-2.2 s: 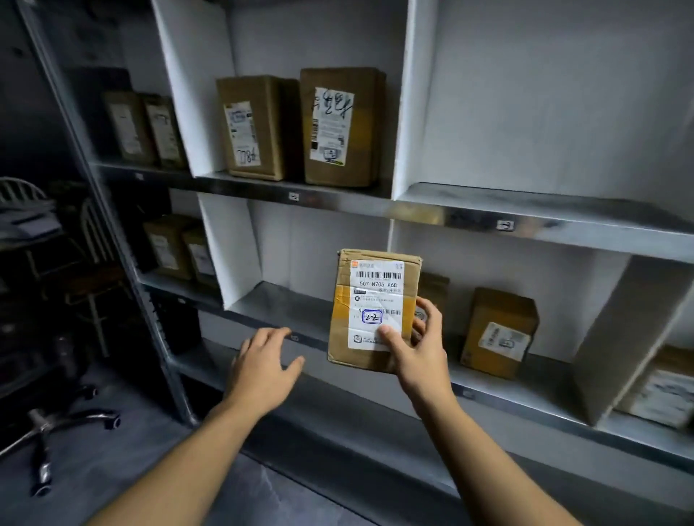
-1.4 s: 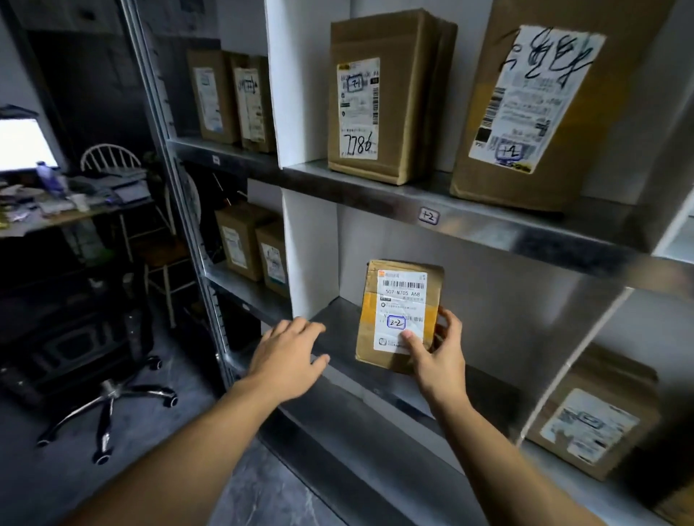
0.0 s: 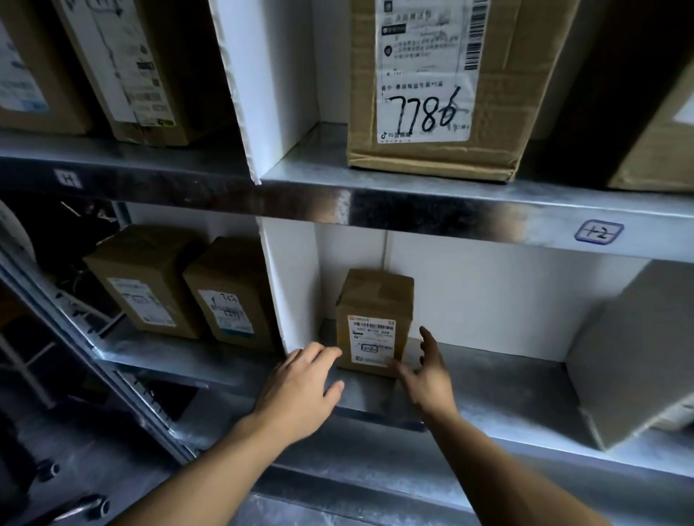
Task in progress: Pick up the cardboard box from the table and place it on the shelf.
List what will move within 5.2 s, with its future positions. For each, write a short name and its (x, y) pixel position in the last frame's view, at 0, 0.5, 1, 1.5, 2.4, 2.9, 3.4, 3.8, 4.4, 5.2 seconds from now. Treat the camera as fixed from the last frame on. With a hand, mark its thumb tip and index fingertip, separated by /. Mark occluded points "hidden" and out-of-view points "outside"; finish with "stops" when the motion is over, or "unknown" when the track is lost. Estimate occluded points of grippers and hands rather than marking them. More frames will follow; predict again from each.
left hand: (343, 377)/(342, 346) (461, 382)/(460, 347) outside unknown
right hand: (388, 359)/(420, 329) (504, 408)/(515, 393) outside unknown

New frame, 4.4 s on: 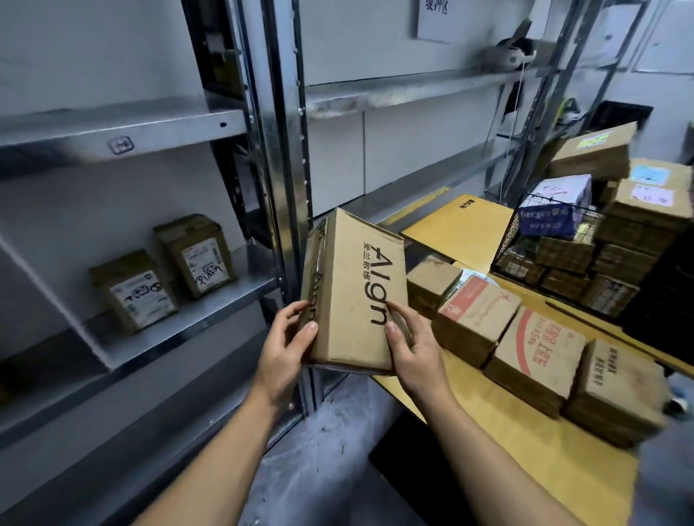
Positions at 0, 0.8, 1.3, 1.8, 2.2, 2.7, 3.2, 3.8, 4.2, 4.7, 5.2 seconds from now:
cardboard box printed "Algn": (356, 293) (337, 342) (303, 411) outside outside hidden hidden outside outside outside outside
left hand: (318, 324)/(310, 303) (295, 415)/(276, 377) outside/(245, 467) outside outside unknown
right hand: (387, 324)/(386, 302) (391, 374)/(385, 353) (383, 422)/(373, 398) outside/(230, 480) outside unknown

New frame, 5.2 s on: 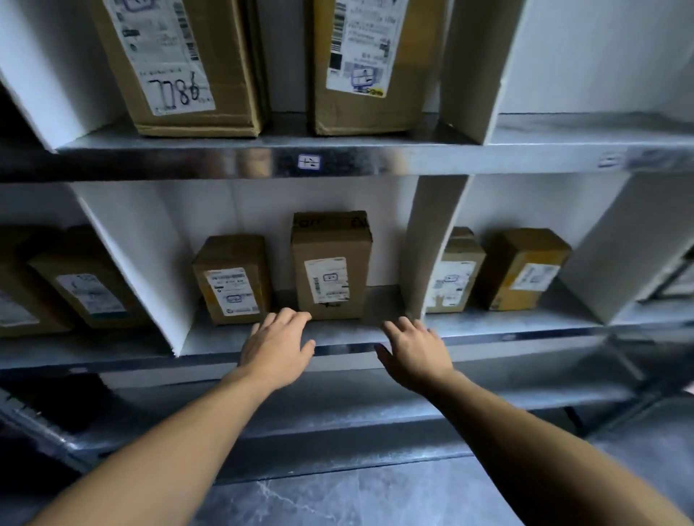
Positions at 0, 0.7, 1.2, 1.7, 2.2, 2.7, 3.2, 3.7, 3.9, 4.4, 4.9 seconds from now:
left hand: (315, 335)/(310, 307) (624, 380)/(617, 346) outside outside outside outside outside outside outside outside outside
right hand: (375, 343)/(384, 331) outside outside outside outside outside outside unknown

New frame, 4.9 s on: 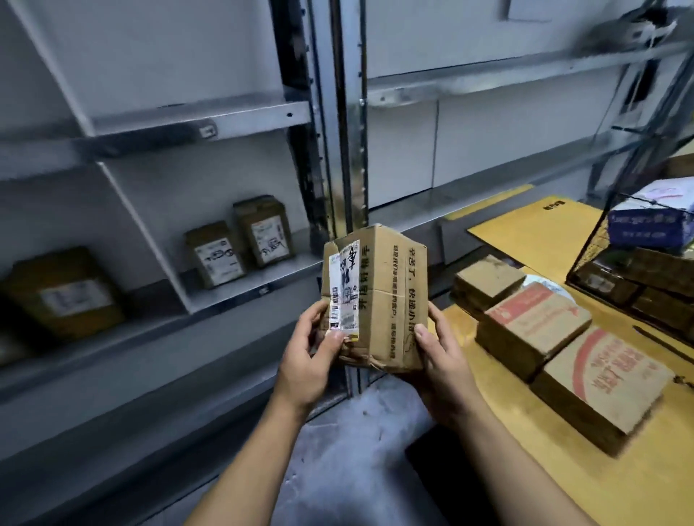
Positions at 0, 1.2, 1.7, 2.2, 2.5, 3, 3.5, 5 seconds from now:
cardboard box with black Chinese print: (375, 299) (205, 219) (159, 46) (125, 54) (117, 57) stops
cardboard box with curved red stripe and red Chinese print: (602, 386) hidden hidden hidden hidden hidden hidden (625, 363)
left hand: (342, 332)/(332, 303) (185, 268)/(158, 232) (124, 153)/(103, 127) (109, 137)/(89, 109) (108, 132)/(88, 105) (99, 130)/(80, 101) (158, 168)/(149, 142) (593, 385)/(596, 366)
right hand: (411, 326)/(412, 299) (209, 246)/(236, 201) (169, 79)/(199, 34) (142, 69)/(156, 26) (138, 76)/(149, 28) (141, 80)/(162, 40) (219, 150)/(228, 135) (594, 404)/(608, 389)

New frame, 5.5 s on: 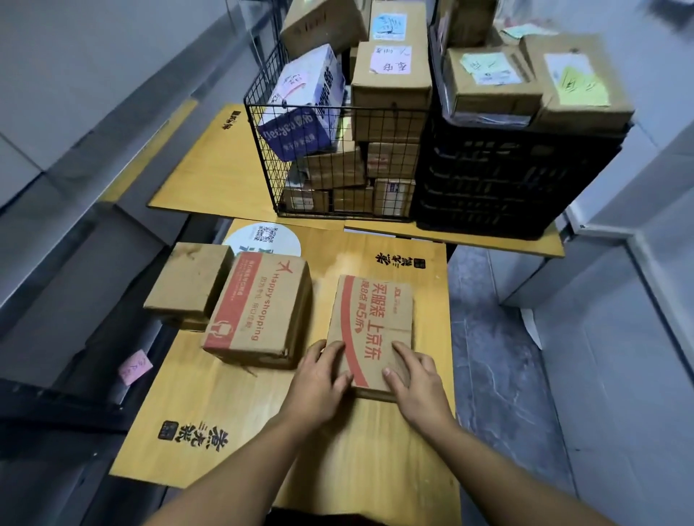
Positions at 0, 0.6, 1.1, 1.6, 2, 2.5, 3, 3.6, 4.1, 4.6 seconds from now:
cardboard box with curved red stripe and red Chinese print: (371, 334) (361, 274) (366, 277) (322, 280) (161, 311) hidden hidden hidden hidden hidden
left hand: (350, 368)/(341, 336) (317, 314)/(301, 278) (343, 326)/(337, 292) (296, 323)/(271, 287) (159, 362)/(117, 323) unknown
right hand: (386, 367)/(394, 341) (392, 316)/(396, 285) (372, 313)/(384, 283) (381, 305)/(393, 265) (238, 330)/(241, 276) outside unknown

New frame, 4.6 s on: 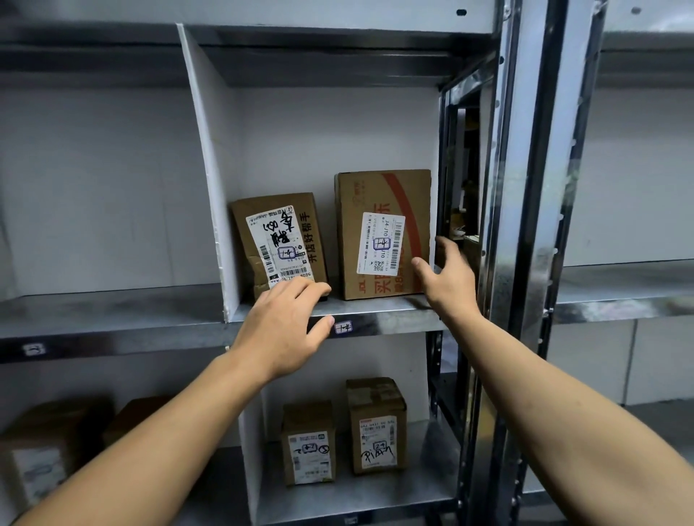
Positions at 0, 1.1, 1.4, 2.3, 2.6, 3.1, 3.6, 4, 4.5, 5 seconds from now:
left hand: (330, 315)/(328, 285) outside outside outside outside unknown
right hand: (416, 256)/(437, 236) outside outside outside outside outside outside outside outside (33, 259)/(65, 221)

